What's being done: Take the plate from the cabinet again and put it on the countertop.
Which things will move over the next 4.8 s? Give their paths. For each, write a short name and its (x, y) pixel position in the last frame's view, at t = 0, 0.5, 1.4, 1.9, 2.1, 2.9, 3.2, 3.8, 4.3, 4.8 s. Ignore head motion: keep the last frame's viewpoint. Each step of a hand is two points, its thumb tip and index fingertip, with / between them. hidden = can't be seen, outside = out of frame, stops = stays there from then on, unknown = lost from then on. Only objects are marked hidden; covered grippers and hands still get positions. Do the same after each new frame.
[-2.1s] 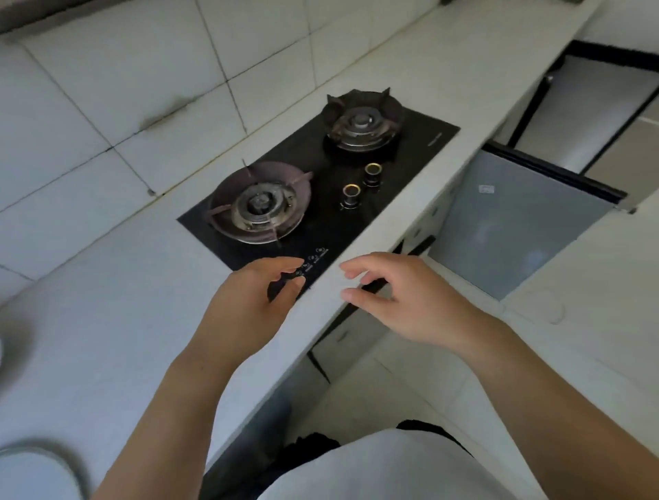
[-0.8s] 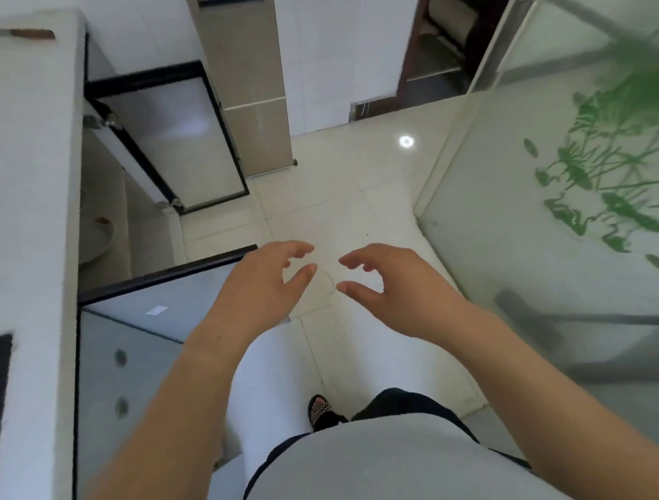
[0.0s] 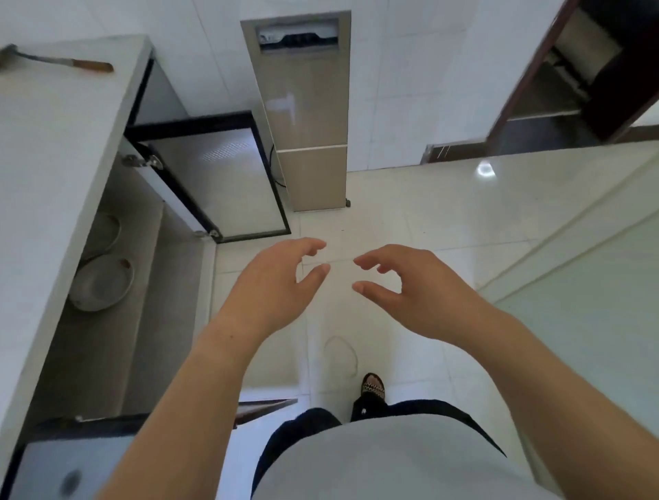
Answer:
round white plate with orange fruit print: (102, 282) (102, 282) (102, 282) (102, 282) (102, 282) (102, 282) (102, 282) (102, 282) (106, 281) (117, 279)
left hand: (327, 262)/(327, 237) (219, 189)/(218, 180) (31, 170)/(26, 171) (48, 186)/(35, 194) (73, 202)/(64, 211) (143, 281)/(134, 285) (152, 294)/(142, 299) (146, 304)/(135, 311) (139, 313)/(132, 319) (142, 315)/(131, 321)
right hand: (352, 281)/(348, 258) (245, 173)/(242, 164) (61, 141)/(52, 144) (62, 141)/(49, 155) (83, 168)/(74, 182) (154, 271)/(145, 277) (157, 279)/(149, 282) (135, 278)/(130, 278) (134, 280)/(129, 283) (143, 278)/(139, 280)

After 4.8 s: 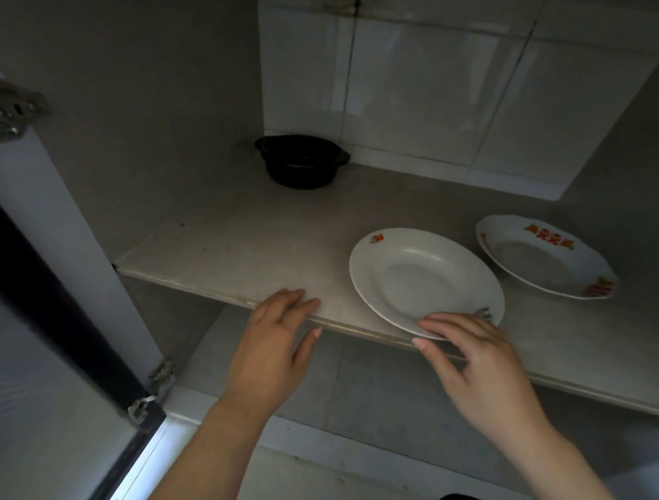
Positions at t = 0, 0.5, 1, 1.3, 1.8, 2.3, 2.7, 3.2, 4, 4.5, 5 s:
round white plate with orange fruit print: (426, 283) (427, 291) (426, 296) (420, 297) (405, 303) (404, 308) (354, 317) (213, 375) outside hidden hidden
left hand: (314, 327)/(313, 305) (321, 326)/(315, 305) (366, 292)/(356, 266) (360, 300)/(353, 268) (342, 306)/(338, 273) (333, 311)/(340, 277) (279, 332)/(277, 294) (80, 450)/(82, 391) unknown
right hand: (420, 338)/(418, 329) (425, 347)/(418, 338) (425, 355)/(418, 346) (444, 335)/(439, 301) (457, 297)/(462, 277) (456, 321)/(465, 287) (410, 321)/(419, 281) (278, 368)/(284, 309) outside unknown

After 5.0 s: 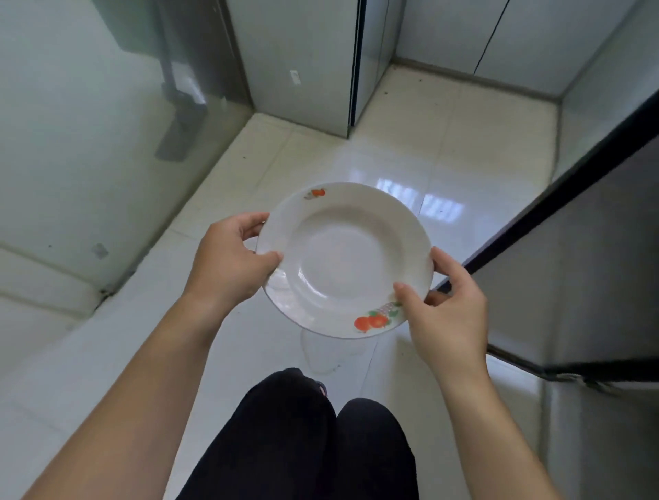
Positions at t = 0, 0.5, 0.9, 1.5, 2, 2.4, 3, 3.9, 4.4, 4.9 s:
round white plate with orange fruit print: (345, 260) hidden hidden hidden hidden hidden outside outside outside outside

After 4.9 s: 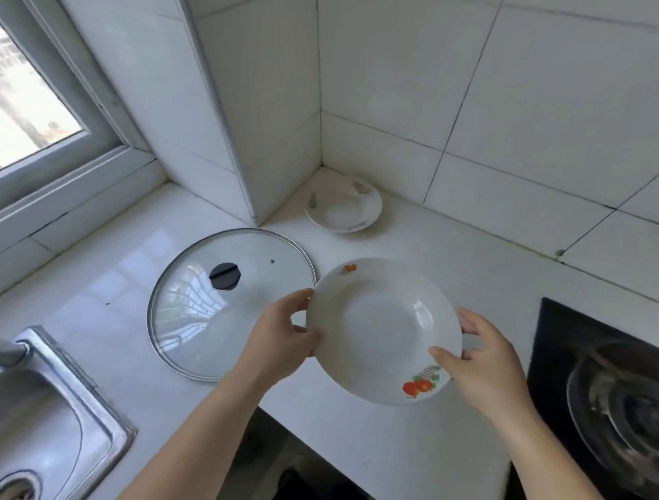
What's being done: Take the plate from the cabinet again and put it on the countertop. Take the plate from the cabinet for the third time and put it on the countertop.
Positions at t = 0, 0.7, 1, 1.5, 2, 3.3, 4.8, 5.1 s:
round white plate with orange fruit print: (384, 330) (347, 207) (341, 198) (337, 201) (340, 202) (340, 193) hidden hidden
left hand: (317, 333)/(334, 297) (314, 209)/(311, 192) (306, 205)/(308, 185) (305, 206)/(306, 188) (311, 209)/(306, 189) (319, 204)/(312, 190) unknown
right hand: (431, 350)/(453, 307) (384, 220)/(391, 201) (373, 211)/(382, 195) (365, 212)/(375, 198) (367, 213)/(378, 198) (367, 201)/(377, 195) unknown

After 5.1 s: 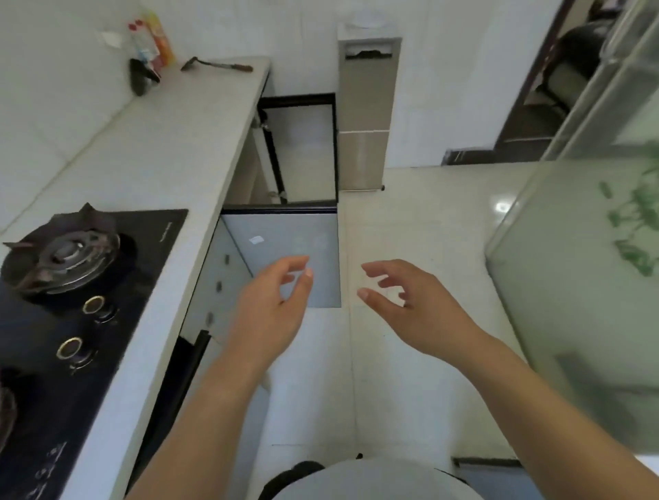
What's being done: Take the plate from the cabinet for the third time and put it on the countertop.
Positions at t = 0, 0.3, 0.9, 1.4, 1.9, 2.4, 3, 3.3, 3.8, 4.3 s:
left hand: (309, 267)/(311, 255) (357, 230)/(360, 225) (365, 124)/(366, 124) (361, 82)/(358, 85) (320, 73)/(316, 77) (273, 54)/(269, 59) (260, 74)/(254, 81) (263, 88)/(257, 94) (265, 139)/(259, 144) (257, 180)/(249, 182)
right hand: (358, 288)/(358, 263) (403, 250)/(404, 235) (389, 127)/(390, 123) (383, 79)/(380, 78) (341, 63)/(335, 64) (290, 49)/(285, 51) (266, 62)/(259, 67) (267, 82)/(260, 87) (266, 129)/(261, 132) (258, 168)/(254, 169)

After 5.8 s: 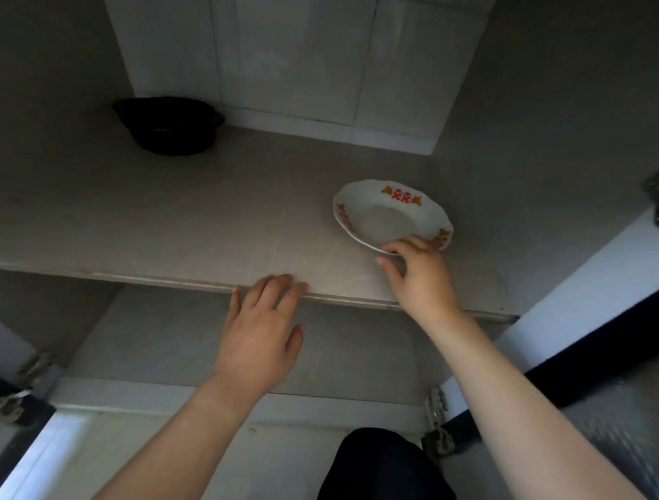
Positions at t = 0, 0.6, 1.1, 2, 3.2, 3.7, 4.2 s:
scalloped white plate with red characters and orange flowers: (392, 216) (389, 231) (388, 251) (384, 254) (328, 271) (242, 293) (33, 369)
left hand: (297, 333)/(301, 287) (299, 292)/(292, 276) (303, 290)/(294, 275) (338, 260)/(328, 220) (270, 277)/(264, 246) (175, 313)/(168, 274) outside
right hand: (382, 258)/(384, 253) (378, 276)/(380, 267) (377, 297)/(375, 291) (431, 271)/(433, 255) (376, 285)/(379, 258) (303, 294)/(311, 259) (165, 337)/(172, 287)

